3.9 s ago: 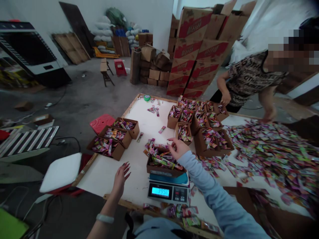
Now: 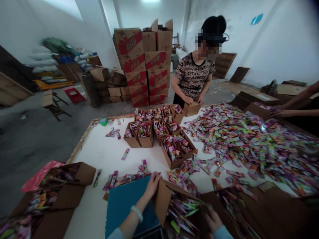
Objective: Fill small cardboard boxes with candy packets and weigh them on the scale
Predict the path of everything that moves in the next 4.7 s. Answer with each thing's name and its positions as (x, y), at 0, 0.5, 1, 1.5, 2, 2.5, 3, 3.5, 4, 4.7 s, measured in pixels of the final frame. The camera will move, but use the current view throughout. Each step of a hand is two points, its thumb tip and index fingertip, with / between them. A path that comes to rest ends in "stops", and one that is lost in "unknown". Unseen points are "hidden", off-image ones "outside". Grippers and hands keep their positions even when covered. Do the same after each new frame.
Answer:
small cardboard box of candy packets: (182, 212) (122, 209) (112, 223) (112, 223) (110, 224) (110, 227) (110, 227) (110, 226) (118, 217) (117, 219)
left hand: (158, 174)/(159, 175) (88, 209)/(98, 203) outside/(70, 232) (61, 238)/(72, 231) (85, 226)/(91, 213) outside/(76, 229) outside/(75, 234) outside/(80, 227) (86, 232)/(92, 216) (88, 230)/(93, 215)

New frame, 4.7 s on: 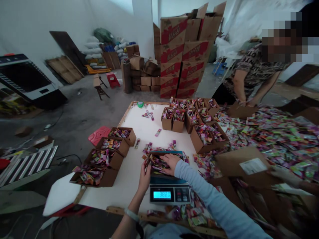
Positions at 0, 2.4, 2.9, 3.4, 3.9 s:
bunch of pink candy packets: hidden hidden hidden (206, 159) (166, 157)
left hand: (149, 165)/(147, 160) (140, 164)/(138, 158) (133, 167)/(132, 164) (129, 168)/(129, 164) (123, 171)/(124, 167)
right hand: (164, 171)/(160, 157) (198, 194)/(197, 182) unknown

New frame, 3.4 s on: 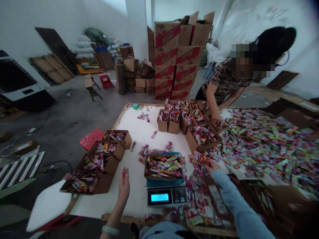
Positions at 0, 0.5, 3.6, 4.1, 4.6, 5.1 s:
small cardboard box of candy packets: (252, 202) hidden (234, 195) (206, 186) (176, 177) (162, 171)
bunch of pink candy packets: (201, 159) (164, 159) hidden hidden hidden hidden
left hand: (126, 172)/(126, 168) (120, 176)/(120, 171) unknown
right hand: (203, 164)/(200, 160) (169, 165)/(161, 155) (247, 211)/(241, 210) unknown

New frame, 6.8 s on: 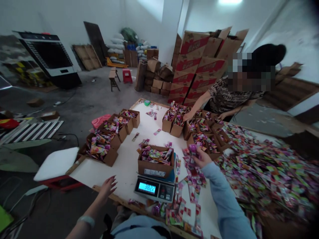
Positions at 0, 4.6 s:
left hand: (113, 178)/(115, 177) (130, 158)/(134, 159)

